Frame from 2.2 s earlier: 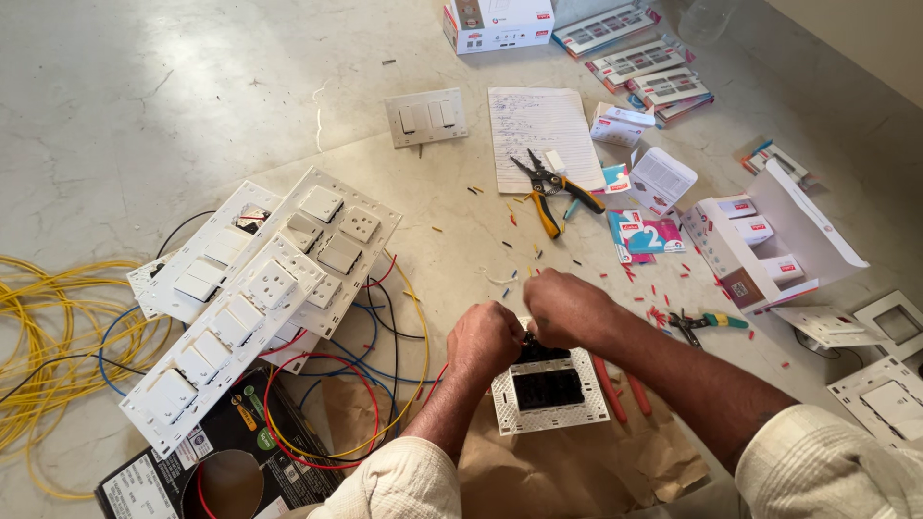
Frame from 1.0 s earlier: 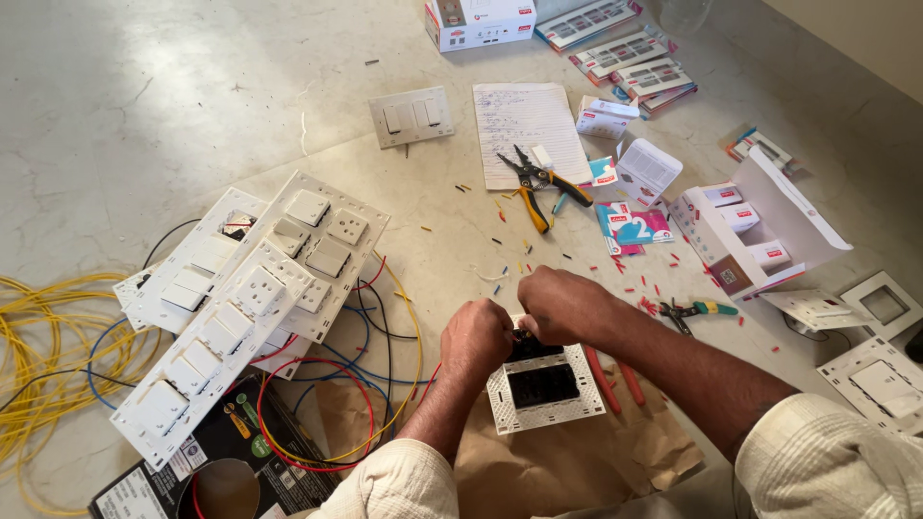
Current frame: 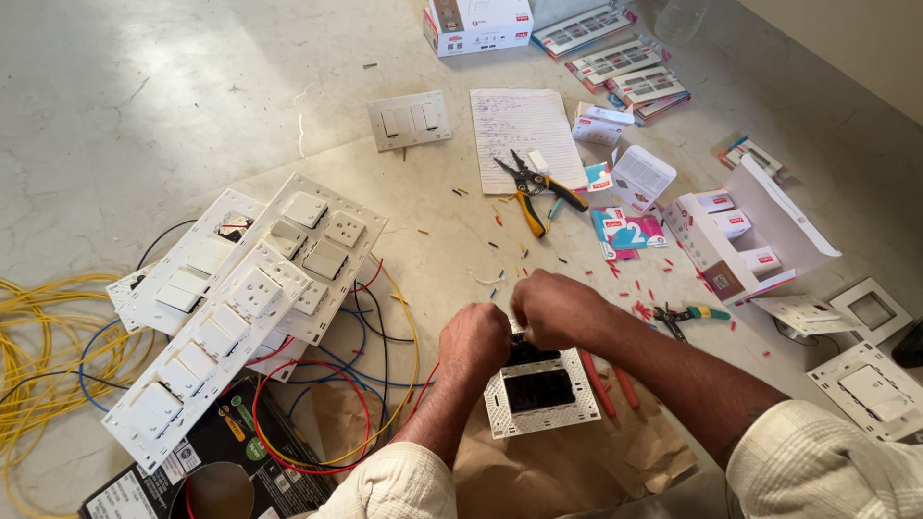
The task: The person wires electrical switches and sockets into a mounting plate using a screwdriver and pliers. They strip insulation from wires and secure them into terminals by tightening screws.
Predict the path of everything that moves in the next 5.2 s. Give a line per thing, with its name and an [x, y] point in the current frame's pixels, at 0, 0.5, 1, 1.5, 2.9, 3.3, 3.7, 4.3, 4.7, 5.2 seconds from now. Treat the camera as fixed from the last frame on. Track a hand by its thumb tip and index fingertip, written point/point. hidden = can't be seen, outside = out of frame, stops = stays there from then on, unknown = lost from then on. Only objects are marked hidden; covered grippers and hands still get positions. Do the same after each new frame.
yellow screwdriver: hidden [529, 331] [523, 329] [612, 319] [543, 328] [541, 339] [543, 335] stops
long red wire: [337, 469] [338, 470] [337, 468] [335, 475] [348, 469] [377, 467] [386, 471] [394, 476] stops
left hand: [498, 335]/[504, 337] [497, 340]/[503, 339] [497, 339]/[507, 338] [500, 338]/[503, 333] [512, 339]/[510, 338] [509, 361]/[503, 358] [520, 364]/[506, 352] [522, 362]/[502, 355] [521, 362]/[515, 362] [517, 353]/[507, 357]
right hand: [535, 332]/[531, 327] [535, 337]/[530, 326] [537, 331]/[536, 319] [576, 346]/[574, 341] [532, 345]/[539, 348] [535, 360]/[529, 330] [538, 360]/[534, 328] stops

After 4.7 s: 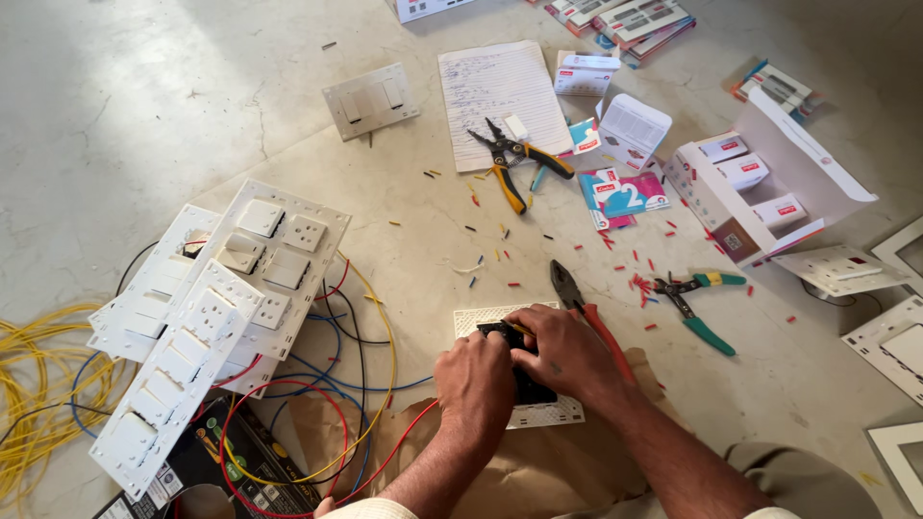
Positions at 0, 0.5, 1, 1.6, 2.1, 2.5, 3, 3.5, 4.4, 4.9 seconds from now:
yellow screwdriver: [516, 327] [522, 324] [522, 324] [522, 325] [520, 322] [523, 323] [525, 322] [525, 321] [521, 329] [537, 328]
long red wire: [356, 490] [360, 486] [356, 484] [333, 469] [347, 478] [354, 480] [354, 483] [349, 467] [345, 461] [338, 463]
left hand: [498, 358]/[493, 358] [491, 349]/[483, 353] [503, 350]/[490, 347] [485, 347]/[481, 358] [498, 346]/[484, 349] [486, 350]/[484, 355] [488, 340]/[477, 342] [487, 334]/[486, 330] [487, 341]/[489, 336] [485, 344]/[495, 331]
right hand: [510, 356]/[511, 318] [512, 355]/[513, 319] [512, 355]/[513, 317] [512, 355]/[512, 322] [511, 354]/[514, 321] [512, 354]/[516, 322] [515, 354]/[514, 319] [516, 360]/[515, 320] [515, 363]/[511, 329] [547, 355]/[528, 329]

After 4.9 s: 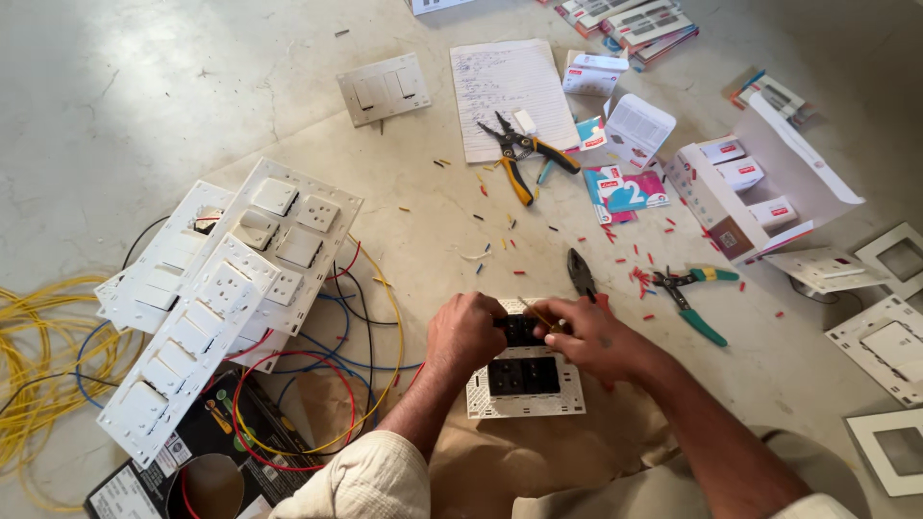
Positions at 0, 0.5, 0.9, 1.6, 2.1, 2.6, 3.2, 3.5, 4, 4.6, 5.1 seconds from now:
white mounting plate with black modules: [522, 359] [525, 366] [527, 369] [527, 367] [526, 369] [530, 368] [530, 366] [533, 365] [534, 369] [535, 374] [542, 371]
yellow screwdriver: [544, 317] [536, 320] [508, 321] hidden hidden hidden hidden hidden [511, 324] [519, 332] hidden
long red wire: [346, 444] [335, 463] [337, 465] [335, 465] [335, 464] [338, 463] [337, 464] [338, 464] [337, 467] [337, 475] [341, 477]
left hand: [493, 332]/[503, 320] [496, 335]/[495, 328] [501, 324]/[491, 326] [500, 323]/[497, 321] [492, 320]/[493, 322] [496, 322]/[493, 320] [503, 326]/[495, 320] [504, 325]/[499, 320] [517, 330]/[493, 320] stops
right hand: [554, 343]/[534, 319] [537, 338]/[535, 318] [520, 321]/[516, 326] [511, 327]/[525, 318] [513, 325]/[513, 314] [520, 330]/[523, 321] [519, 330]/[534, 312] [519, 332]/[530, 311] [520, 326]/[517, 314] [529, 336]/[534, 324] [534, 337]/[535, 326]

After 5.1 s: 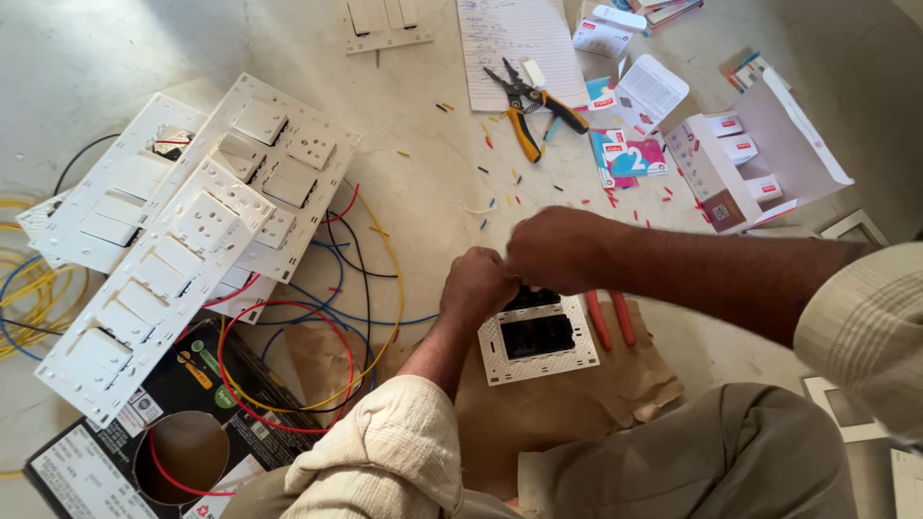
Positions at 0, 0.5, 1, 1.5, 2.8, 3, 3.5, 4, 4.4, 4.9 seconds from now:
left hand: [511, 278]/[502, 281] [511, 289]/[504, 279] [529, 312]/[502, 273] [532, 313]/[504, 279] [525, 318]/[505, 289] [527, 319]/[506, 287] [529, 319]/[508, 288] [524, 310]/[506, 285] [521, 305]/[506, 281] [515, 270]/[506, 272]
right hand: [540, 286]/[541, 275] [540, 280]/[543, 266] [530, 282]/[556, 271] [547, 289]/[556, 279] [554, 289]/[560, 281] [541, 296]/[552, 278] [550, 302]/[559, 293] [545, 288]/[543, 272] [537, 298]/[555, 290] [544, 293]/[561, 287]

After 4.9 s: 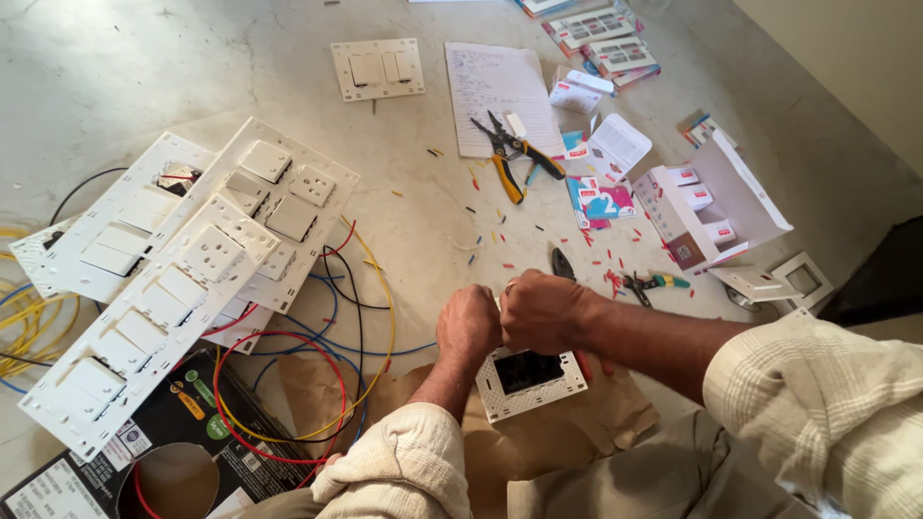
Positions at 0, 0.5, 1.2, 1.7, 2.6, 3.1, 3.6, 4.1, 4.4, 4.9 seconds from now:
white mounting plate with black modules: [525, 362] [522, 361] [522, 352] [528, 360] [519, 360] [517, 362] [504, 344] [499, 338] [508, 336] [495, 340]
yellow screwdriver: hidden hidden hidden hidden hidden hidden [600, 291] [631, 266] [670, 274] [670, 274]
long red wire: [317, 461] [316, 460] [314, 471] [320, 461] [319, 460] [311, 465] [303, 470] [254, 354] [309, 398] [320, 395]
left hand: [500, 308]/[491, 310] [509, 349]/[489, 323] [514, 345]/[487, 326] [499, 308]/[493, 310] [506, 335]/[491, 316] [498, 353]/[483, 323] [472, 341]/[464, 319] [439, 292]/[427, 310] [506, 298]/[500, 290] [491, 333]/[489, 334]
right hand: [530, 331]/[546, 324] [525, 326]/[529, 318] [532, 329]/[538, 322] [527, 324]/[544, 320] [527, 331]/[542, 316] [526, 326]/[528, 322] [542, 315]/[555, 298] [539, 308]/[552, 304] [525, 305]/[527, 301] [515, 318]/[518, 304]

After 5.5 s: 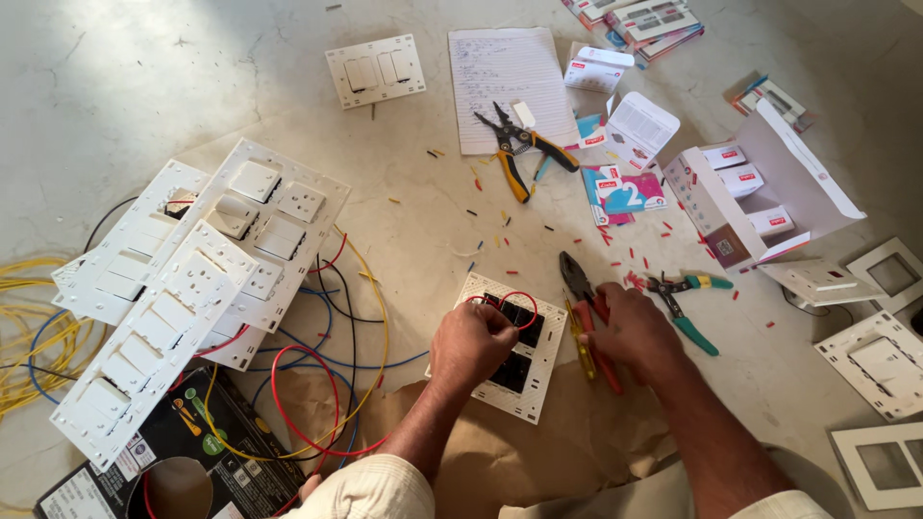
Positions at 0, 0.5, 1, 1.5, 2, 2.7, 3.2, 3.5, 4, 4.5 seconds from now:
red-handled pliers: [588, 308] [587, 303] [569, 374] [560, 358] [556, 354] [552, 352] [558, 362] [555, 361] [561, 361] [562, 409]
long red wire: [320, 447] [316, 451] [320, 433] [316, 431] [315, 420] [313, 426] [304, 421] [303, 422] [293, 423] [327, 395]
left hand: [508, 334]/[505, 333] [506, 329]/[500, 331] [508, 319]/[502, 318] [516, 327]/[508, 329] [514, 341]/[504, 332] [511, 317]/[509, 324] [503, 325]/[501, 332] [503, 341]/[498, 329] [491, 303]/[488, 308] [507, 326]/[552, 304]
right hand: [582, 338]/[603, 298] [584, 344]/[613, 322] [572, 401]/[567, 398] [564, 389]/[563, 390] [563, 384]/[562, 385] [556, 377]/[555, 384] [553, 377]/[545, 386] [552, 384]/[550, 394] [554, 376]/[544, 387] [569, 422]/[585, 439]

